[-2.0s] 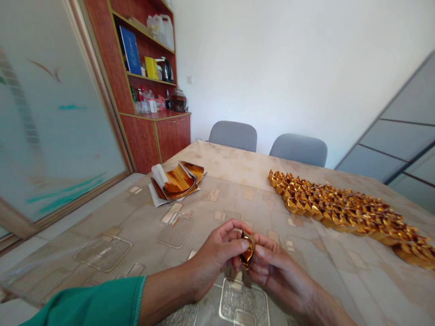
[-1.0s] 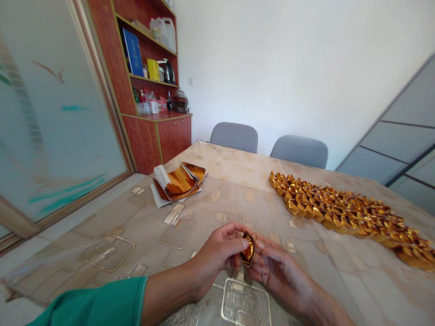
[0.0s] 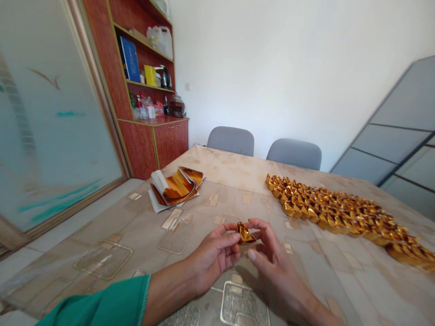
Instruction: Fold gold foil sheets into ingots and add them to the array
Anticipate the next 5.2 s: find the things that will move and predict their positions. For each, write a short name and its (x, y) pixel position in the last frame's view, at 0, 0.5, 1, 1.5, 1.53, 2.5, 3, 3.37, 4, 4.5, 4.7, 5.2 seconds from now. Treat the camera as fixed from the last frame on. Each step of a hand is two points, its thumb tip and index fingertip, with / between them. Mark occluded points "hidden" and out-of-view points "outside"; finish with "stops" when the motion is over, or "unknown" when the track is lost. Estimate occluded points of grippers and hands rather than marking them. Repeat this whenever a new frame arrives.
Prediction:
folded gold foil ingot: (245, 235) (249, 236) (269, 223) (379, 256) (382, 255) hidden hidden hidden hidden hidden hidden hidden
gold foil sheet with white back: (175, 185) (175, 185) (175, 185) (175, 185) (175, 185) (175, 185) (175, 185) (178, 184) (183, 179) (181, 163) (215, 184) (262, 253)
left hand: (242, 238)/(236, 228) (245, 239)/(238, 229) (242, 235)/(238, 228) (243, 241)/(240, 233) (243, 241)/(240, 233) (219, 216)/(225, 217) (163, 198)/(176, 186) (172, 197)/(178, 196) (175, 180)/(177, 184) (172, 174)/(178, 173) (203, 196)/(211, 198) (242, 262)/(247, 268)
right hand: (247, 249)/(248, 225) (247, 249)/(243, 239) (267, 231)/(266, 225) (379, 262)/(377, 258) (381, 262)/(380, 259) (352, 228)/(351, 231) (248, 226)/(245, 233) (250, 231)/(248, 239) (250, 232)/(247, 239) (250, 230)/(247, 236) (258, 223)/(246, 216) (265, 224)/(258, 221)

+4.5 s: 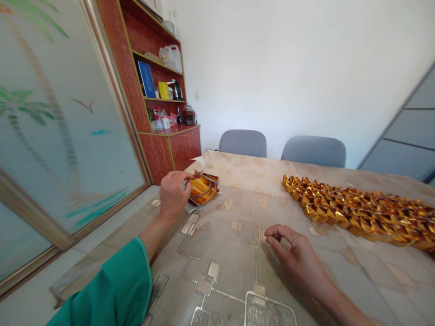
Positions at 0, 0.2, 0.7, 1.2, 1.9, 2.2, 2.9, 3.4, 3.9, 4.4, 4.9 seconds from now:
gold foil sheet with white back: (195, 169) (230, 189) (286, 262) (267, 263) (273, 268) (273, 257) (278, 256) (272, 251) (273, 252) (274, 248) (275, 252)
left hand: (188, 180)/(193, 179) (219, 201)/(226, 202) (264, 271)/(270, 277) (249, 239)/(258, 232) (253, 275)/(260, 275) (256, 271)/(255, 273) (272, 308)/(278, 259) outside/(280, 268) outside/(280, 266) outside/(280, 270) (263, 325)/(272, 266)
right hand: (270, 236)/(267, 242) (277, 229)/(264, 221) (286, 229)/(278, 226) (275, 260)/(256, 245) (299, 296)/(290, 299) (298, 296)/(289, 294) (283, 254)/(287, 264) (286, 249)/(290, 260) (286, 247)/(291, 259) (283, 278)/(277, 279) (292, 281)/(285, 284)

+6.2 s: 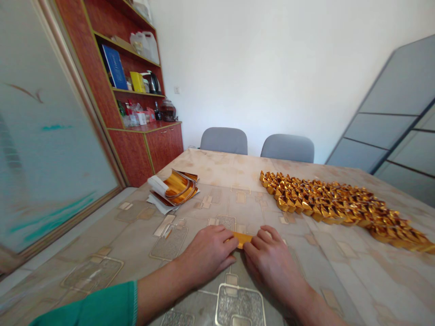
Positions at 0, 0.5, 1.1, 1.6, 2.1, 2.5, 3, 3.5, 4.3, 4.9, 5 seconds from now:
gold foil sheet with white back: (243, 241) (241, 235) (246, 256) (247, 268) (231, 217) (237, 236) (239, 236) (242, 250) (243, 253) (244, 258) (244, 259)
left hand: (235, 254)/(232, 252) (226, 232)/(229, 235) (225, 241)/(228, 254) (230, 251)/(232, 268) (225, 227)/(225, 225) (234, 246)/(238, 246) (235, 245)/(240, 246) (228, 256)/(238, 250) (237, 268)/(240, 271) (231, 266)/(232, 258) (233, 264)/(233, 264)
right hand: (246, 250)/(248, 258) (256, 234)/(258, 244) (279, 216)/(286, 237) (251, 249)/(257, 265) (269, 241)/(263, 240) (237, 260)/(232, 255) (237, 263)/(232, 262) (257, 251)/(255, 261) (245, 277)/(248, 276) (252, 268)/(258, 278) (250, 270)/(257, 281)

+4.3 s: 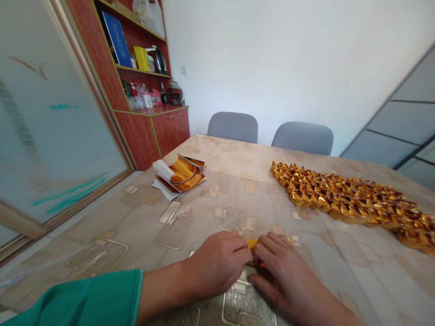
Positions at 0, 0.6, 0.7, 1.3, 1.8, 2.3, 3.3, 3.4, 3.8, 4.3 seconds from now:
gold foil sheet with white back: (252, 247) (253, 253) (253, 254) (255, 256) (253, 256) (258, 259) (267, 253) (265, 254) (267, 254) (252, 252)
left hand: (245, 263)/(248, 266) (238, 260)/(240, 251) (241, 258)/(241, 258) (241, 253)/(238, 251) (240, 252)/(237, 250) (255, 263)/(251, 267) (253, 276)/(257, 268) (249, 279)/(258, 270) (246, 277)/(254, 268) (246, 272)/(248, 262)
right hand: (254, 273)/(257, 272) (262, 264)/(269, 276) (260, 266)/(267, 279) (260, 254)/(263, 267) (258, 251)/(261, 262) (260, 248)/(264, 267) (266, 269)/(273, 277) (265, 267)/(269, 271) (266, 271)/(258, 254) (255, 256)/(260, 259)

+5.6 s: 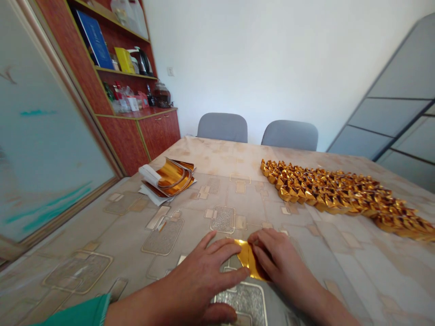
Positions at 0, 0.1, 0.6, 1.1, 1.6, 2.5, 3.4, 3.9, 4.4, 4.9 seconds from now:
gold foil sheet with white back: (251, 260) (259, 263) (251, 267) (242, 261) (245, 256) (246, 237) (251, 255) (247, 292) (244, 262) (238, 258)
left hand: outside/(255, 277) (239, 325)/(253, 276) (234, 259)/(236, 259) (233, 256)/(239, 232) (227, 258)/(230, 248) (230, 239)/(235, 235) (229, 243)/(226, 235) (241, 249)/(237, 230) (238, 279)/(236, 278) (229, 278)/(227, 280)
right hand: (257, 246)/(250, 249) (266, 236)/(257, 237) (255, 245)/(248, 250) (246, 251)/(240, 251) (249, 253)/(245, 246) (260, 241)/(262, 242) (275, 242)/(261, 221) (236, 273)/(229, 275) (250, 261)/(243, 261) (244, 277)/(245, 279)

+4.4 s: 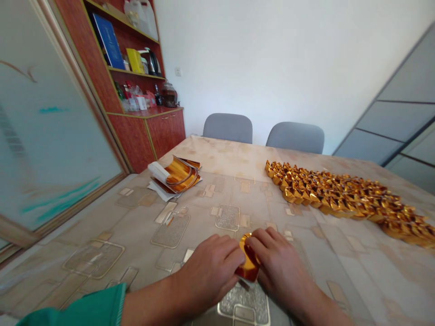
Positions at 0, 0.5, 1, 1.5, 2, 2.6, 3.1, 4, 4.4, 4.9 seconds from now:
gold foil sheet with white back: (248, 259) (242, 255) (240, 253) (240, 252) (242, 251) (247, 249) (252, 249) (250, 252) (249, 241) (249, 231)
left hand: (242, 274)/(240, 273) (233, 273)/(231, 275) (224, 262)/(223, 266) (233, 261)/(232, 263) (226, 283)/(239, 274) (246, 256)/(242, 250) (240, 251)/(244, 251) (245, 237)/(238, 251) (242, 226)/(233, 244) (238, 220)/(235, 239)
right hand: (253, 259)/(247, 258) (247, 272)/(249, 275) (249, 257)/(250, 265) (245, 255)/(246, 261) (250, 259)/(252, 257) (251, 257)/(254, 261) (257, 227)/(255, 241) (256, 236)/(260, 243) (281, 214)/(268, 212) (245, 248)/(237, 249)

